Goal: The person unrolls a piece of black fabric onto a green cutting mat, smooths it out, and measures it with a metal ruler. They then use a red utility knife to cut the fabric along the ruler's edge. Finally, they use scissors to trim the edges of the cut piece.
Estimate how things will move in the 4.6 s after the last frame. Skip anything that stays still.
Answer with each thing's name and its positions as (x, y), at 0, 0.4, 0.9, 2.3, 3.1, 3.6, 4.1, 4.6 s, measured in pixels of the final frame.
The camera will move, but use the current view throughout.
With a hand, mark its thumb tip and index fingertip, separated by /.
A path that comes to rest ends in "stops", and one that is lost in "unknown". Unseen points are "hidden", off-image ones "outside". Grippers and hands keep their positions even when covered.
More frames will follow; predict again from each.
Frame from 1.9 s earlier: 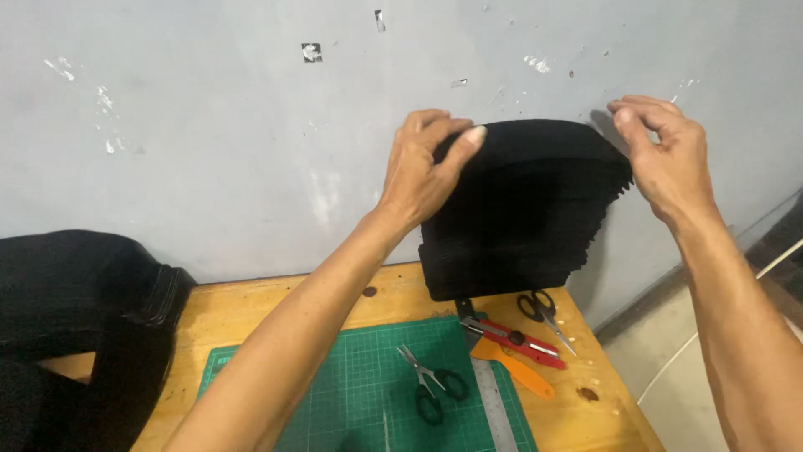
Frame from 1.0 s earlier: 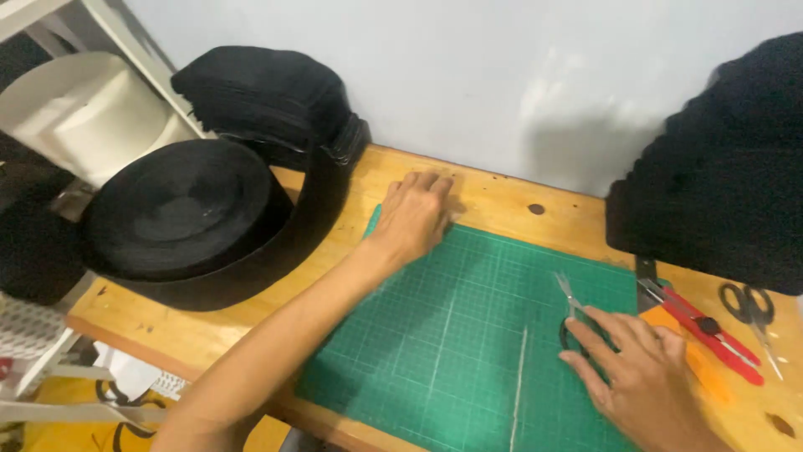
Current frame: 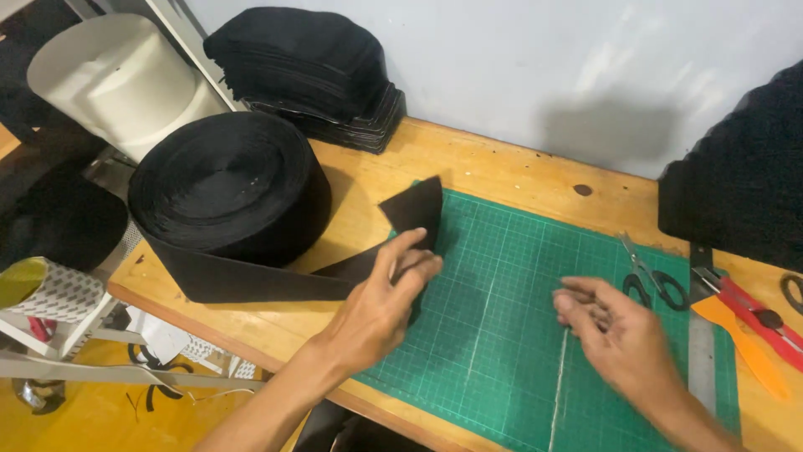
black fabric strip with its roll: (408, 226) (406, 292) (401, 305) (494, 342) (498, 333) (507, 329) (503, 343) (502, 334)
left hand: (390, 295)/(434, 264) (443, 358)/(477, 309) (446, 380)/(473, 349) (340, 278)/(335, 293) (373, 273)/(369, 285) (441, 338)/(421, 257) (423, 370)/(424, 246) (401, 379)/(426, 268)
right hand: (565, 313)/(560, 286) (488, 244)/(483, 214) (458, 284)/(471, 303) (694, 389)/(653, 369) (662, 376)/(667, 359) (660, 382)/(665, 368) stops

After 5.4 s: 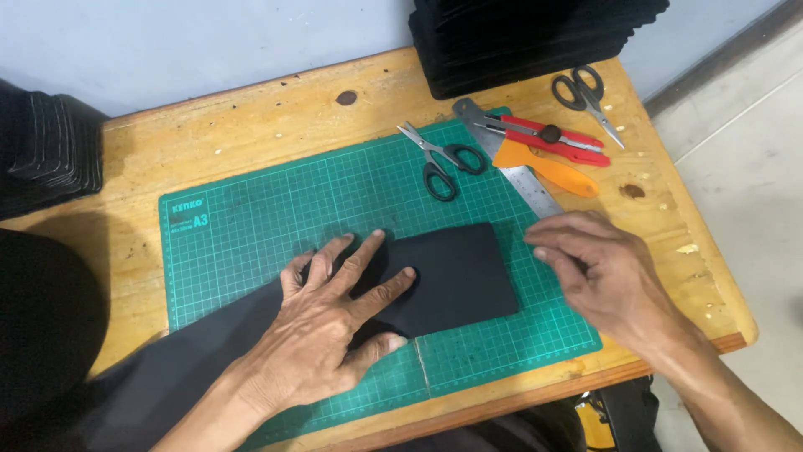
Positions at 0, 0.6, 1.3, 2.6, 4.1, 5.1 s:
black fabric strip with its roll: (376, 282) (398, 277) (400, 274) (403, 264) (411, 265) (339, 285)
left hand: (397, 344)/(410, 275) (419, 338)/(429, 267) (430, 322)/(443, 264) (418, 322)/(434, 254) (424, 322)/(446, 271) (476, 323)/(496, 263)
right hand: (537, 251)/(523, 245) (512, 250)/(514, 259) (522, 262)/(512, 239) (515, 288)/(520, 267) (542, 283)/(511, 248) (506, 306)/(516, 257)

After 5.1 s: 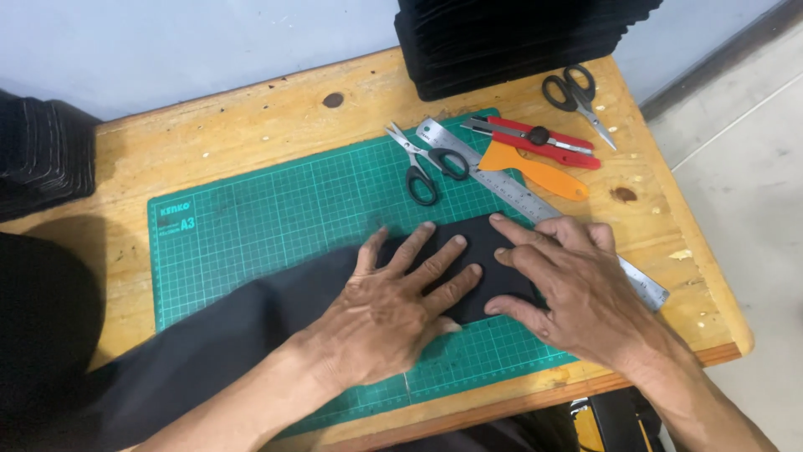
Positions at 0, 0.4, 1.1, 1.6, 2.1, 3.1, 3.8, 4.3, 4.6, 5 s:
black fabric strip with its roll: (320, 289) (400, 297) (326, 310) (319, 310) (294, 319) (328, 304) (349, 294) (352, 295) (348, 297) (339, 297)
left hand: (457, 329)/(479, 268) (380, 335)/(393, 273) (284, 329)/(262, 250) (268, 365)/(252, 239) outside/(110, 369) (166, 395)/(128, 327) (311, 335)/(312, 272) (304, 341)/(304, 275) (304, 342)/(303, 274) (294, 341)/(295, 277)
right hand: (490, 311)/(502, 261) (490, 306)/(500, 256) (498, 314)/(503, 252) (498, 312)/(506, 254) (511, 301)/(511, 248) (494, 304)/(501, 253) (521, 282)/(500, 255) (516, 303)/(499, 258) (505, 300)/(499, 259) (510, 304)/(499, 261)

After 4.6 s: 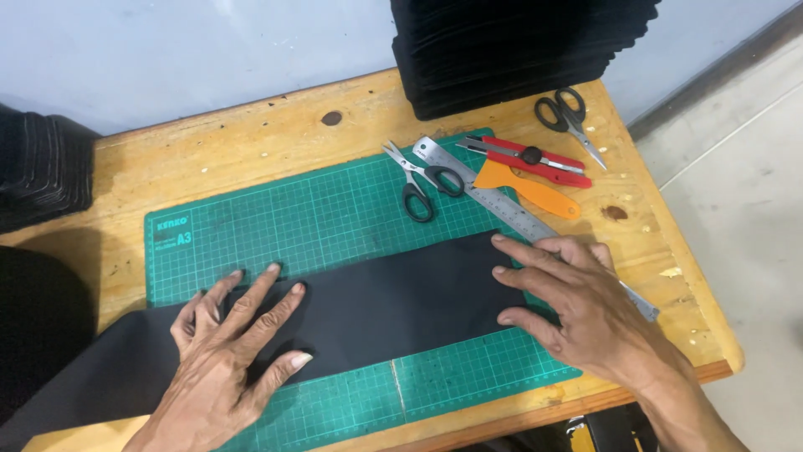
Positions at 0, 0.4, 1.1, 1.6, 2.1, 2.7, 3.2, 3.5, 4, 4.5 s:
black fabric strip with its roll: (345, 316) (336, 316) (328, 324) (335, 319) (336, 320) (335, 317) (323, 323) (324, 322) (321, 323) (329, 318)
left hand: (300, 361)/(300, 293) (290, 361)/(292, 296) (284, 370)/(288, 305) (288, 364)/(292, 301) (289, 361)/(292, 298) (287, 360)/(293, 297) (273, 370)/(276, 307) (268, 373)/(274, 312) (268, 377)/(267, 316) (280, 370)/(277, 309)
right hand: (501, 320)/(495, 279) (506, 323)/(495, 280) (512, 315)/(502, 272) (506, 314)/(500, 280) (503, 311)/(498, 277) (512, 308)/(494, 285) (516, 308)/(502, 270) (519, 308)/(503, 267) (514, 308)/(497, 275) (498, 304)/(514, 285)

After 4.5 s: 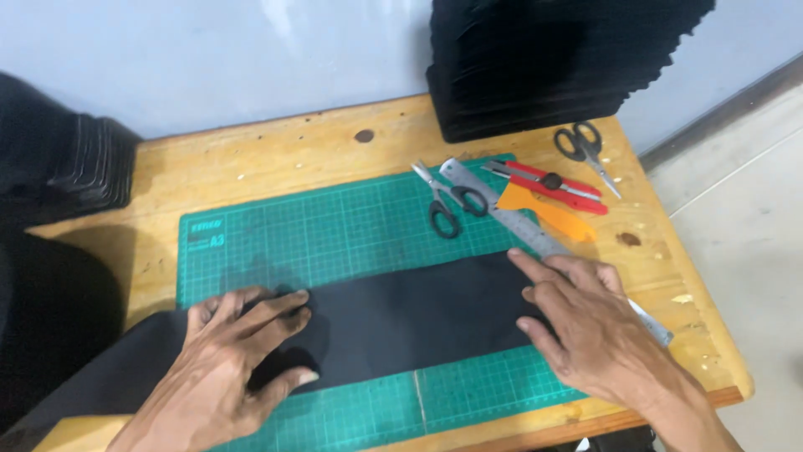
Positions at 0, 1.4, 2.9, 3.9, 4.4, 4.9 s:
right hand: (522, 322)/(536, 305) (519, 334)/(510, 279) (534, 330)/(516, 280) (539, 339)/(514, 281) (553, 272)/(548, 266) (572, 277)/(591, 258)

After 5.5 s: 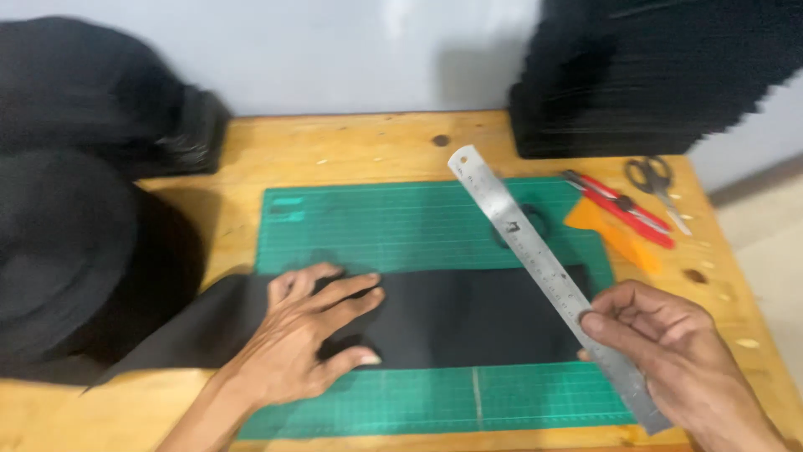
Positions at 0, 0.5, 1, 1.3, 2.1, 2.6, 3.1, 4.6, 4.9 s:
black fabric strip with its roll: (420, 316) (392, 327) (417, 322) (429, 320) (427, 323) (407, 323) (399, 323) stops
metal ruler: (552, 279) (433, 316) (390, 322) (394, 322) (391, 322) (363, 319) (359, 321) (356, 330) (358, 330)
left hand: (373, 357)/(380, 299) (367, 360)/(374, 298) (365, 359)/(372, 300) (368, 342)/(397, 308) (397, 368)/(408, 283) (379, 359)/(369, 279) (364, 367)/(365, 276) stops
right hand: (587, 326)/(591, 321) (458, 369)/(443, 325) (470, 353)/(458, 319) (547, 345)/(537, 313) (554, 350)/(543, 318) stops

